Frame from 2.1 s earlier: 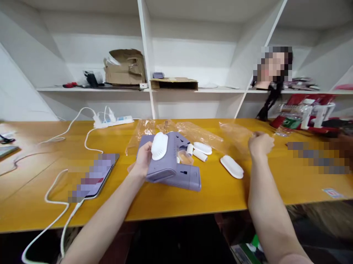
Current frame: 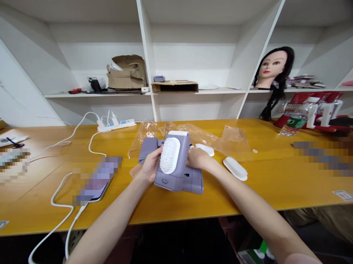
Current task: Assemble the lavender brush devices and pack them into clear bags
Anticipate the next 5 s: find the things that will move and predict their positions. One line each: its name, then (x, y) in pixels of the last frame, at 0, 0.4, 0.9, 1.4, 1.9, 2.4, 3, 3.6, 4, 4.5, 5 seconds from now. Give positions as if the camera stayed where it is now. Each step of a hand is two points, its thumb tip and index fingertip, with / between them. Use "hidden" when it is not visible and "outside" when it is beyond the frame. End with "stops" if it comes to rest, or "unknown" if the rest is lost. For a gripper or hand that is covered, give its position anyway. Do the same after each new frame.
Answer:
lavender brush device: (172, 161) (176, 165) (182, 173) (178, 167) (176, 166) (175, 168) (167, 153) (189, 163) (187, 168) (189, 171) (181, 160)
clear plastic bag: (236, 141) (236, 141) (236, 141) (236, 141) (236, 141) (236, 141) (236, 141) (215, 132) (206, 129) (215, 129) (206, 125)
clear plastic cap: (190, 143) (192, 134) (189, 136) (184, 135) (182, 137) (184, 139) (196, 138) (206, 136) (203, 147) (207, 151) (194, 138)
left hand: (166, 147)/(175, 143) (172, 150)/(175, 148) (179, 156)/(185, 147) (174, 151)/(174, 137) (174, 151)/(173, 137) (172, 151)/(173, 137) (163, 143)/(173, 142) (177, 159)/(186, 148) (180, 160)/(184, 153) (181, 163)/(182, 152) (174, 154)/(179, 148)

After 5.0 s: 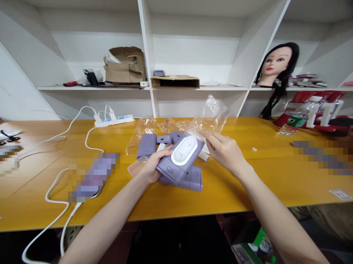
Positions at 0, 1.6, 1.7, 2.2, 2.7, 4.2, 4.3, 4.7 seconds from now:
lavender brush device: (181, 157) (185, 146) (186, 146) (175, 136) (171, 134) hidden (234, 140) (233, 140)
clear plastic bag: (208, 121) (199, 110) (197, 109) (174, 120) (171, 142) hidden (240, 145) (243, 149)
clear plastic cap: (195, 135) (190, 123) (190, 122) hidden hidden hidden hidden hidden
left hand: (173, 151)/(178, 145) (183, 165)/(176, 134) (185, 169)/(176, 133) (180, 156)/(161, 125) (166, 145)/(159, 132) (180, 163)/(189, 158) (180, 163)/(189, 159) (183, 169)/(189, 160)
right hand: (209, 140)/(204, 140) (193, 131)/(188, 132) (193, 132)/(189, 131) (174, 152)/(175, 142) (177, 146)/(178, 136) unknown

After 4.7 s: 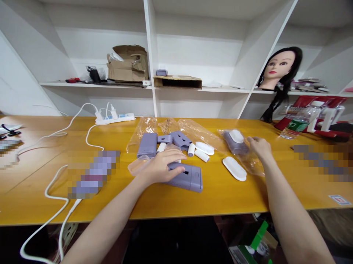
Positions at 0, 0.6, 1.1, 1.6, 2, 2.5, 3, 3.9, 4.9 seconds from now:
lavender brush device: (183, 177) (191, 171) (178, 152) (176, 152) (176, 153) (172, 155) (178, 148) (175, 148) (183, 163)
left hand: (184, 170)/(190, 161) (183, 185)/(193, 157) (175, 144)/(170, 138) (176, 148)/(171, 140) (176, 148)/(170, 139) (169, 146)/(168, 142) (180, 150)/(175, 143) (178, 147)/(173, 143) (187, 157)/(186, 156)
right hand: (248, 138)/(248, 141) (195, 173)/(187, 163) (188, 163)/(185, 149) (188, 172)/(186, 165) (182, 178)/(178, 164) (176, 181)/(173, 165) (175, 173)/(174, 158) (177, 172)/(177, 161) (226, 168)/(230, 159)

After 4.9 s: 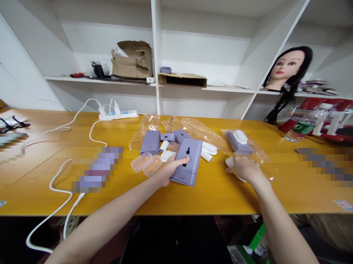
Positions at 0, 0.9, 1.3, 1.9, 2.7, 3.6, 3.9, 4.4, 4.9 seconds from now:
lavender brush device: (187, 162) (188, 169) (185, 157) (187, 157) (185, 159) (185, 158) (185, 158) (188, 161) (190, 164)
white oval brush head: (236, 168) (210, 146) (215, 140) (193, 153) (194, 156) stops
left hand: (190, 156)/(189, 155) (189, 162)/(192, 158) (185, 152)/(185, 147) (184, 149)/(186, 140) (186, 153)/(185, 141) (185, 152)/(181, 137) (186, 152)/(181, 137) (190, 158)/(186, 141) (193, 162)/(189, 144)
right hand: (229, 168)/(233, 159) (207, 138)/(202, 134) (212, 135)/(211, 129) (188, 154)/(191, 140) (194, 150)/(193, 143) (194, 147)/(194, 143) (195, 147)/(195, 143) (197, 145)/(195, 144) (198, 145)/(196, 146)

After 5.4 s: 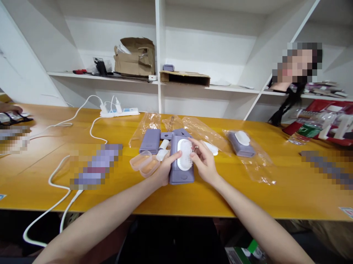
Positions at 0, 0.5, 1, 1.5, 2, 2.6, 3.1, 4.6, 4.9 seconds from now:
lavender brush device: (182, 158) (169, 146) (179, 156) (186, 172) (186, 168) (187, 170) (186, 171) (188, 175) (189, 170)
white oval brush head: (184, 154) (168, 139) (181, 151) (188, 175) (187, 173) (189, 175) (187, 174) (190, 180) (194, 178)
small white roller: hidden (195, 148) (196, 147) (207, 139) (199, 144) (203, 149) (206, 145) (204, 154) (205, 151)
left hand: (182, 150)/(185, 147) (164, 136)/(177, 136) (179, 146)/(184, 142) (184, 171)/(192, 161) (183, 170)/(191, 157) (186, 172)/(194, 157) (185, 170)/(193, 158) (188, 174)/(193, 159) (195, 174)/(195, 157)
right hand: (192, 151)/(189, 139) (193, 150)/(191, 144) (191, 154)/(191, 152) (214, 138)/(211, 136) (206, 147)/(206, 143) (209, 153)/(195, 137) (210, 150)/(201, 133) (203, 150)/(189, 139) (204, 149)/(189, 140)

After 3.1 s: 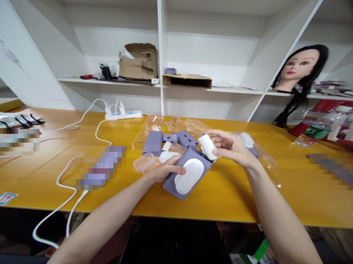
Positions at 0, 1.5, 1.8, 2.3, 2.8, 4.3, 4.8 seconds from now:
lavender brush device: (188, 173) (190, 177) (191, 172) (186, 165) (177, 156) (152, 135) (157, 137)
white oval brush head: (189, 176) (192, 183) (196, 180) (187, 165) (175, 149) (143, 130) (149, 132)
small white roller: (208, 147) (206, 156) (207, 154) (195, 138) (181, 131) (148, 108) (151, 111)
clear plastic cap: (153, 169) (153, 169) (153, 169) (153, 169) (153, 169) (153, 169) (155, 179)
clear plastic bag: (199, 128) (199, 128) (199, 128) (199, 128) (199, 128) (209, 136) (208, 132)
left hand: (186, 172)/(195, 160) (190, 177)/(195, 161) (197, 176)/(197, 159) (183, 157)/(191, 152) (172, 143)/(187, 143) (143, 127)/(160, 119) (147, 128)/(165, 121)
right hand: (211, 152)/(203, 135) (204, 152)/(191, 142) (206, 151)/(191, 142) (217, 135)/(197, 132) (233, 139)/(229, 134) (215, 147)/(212, 138) (164, 179)/(160, 180)

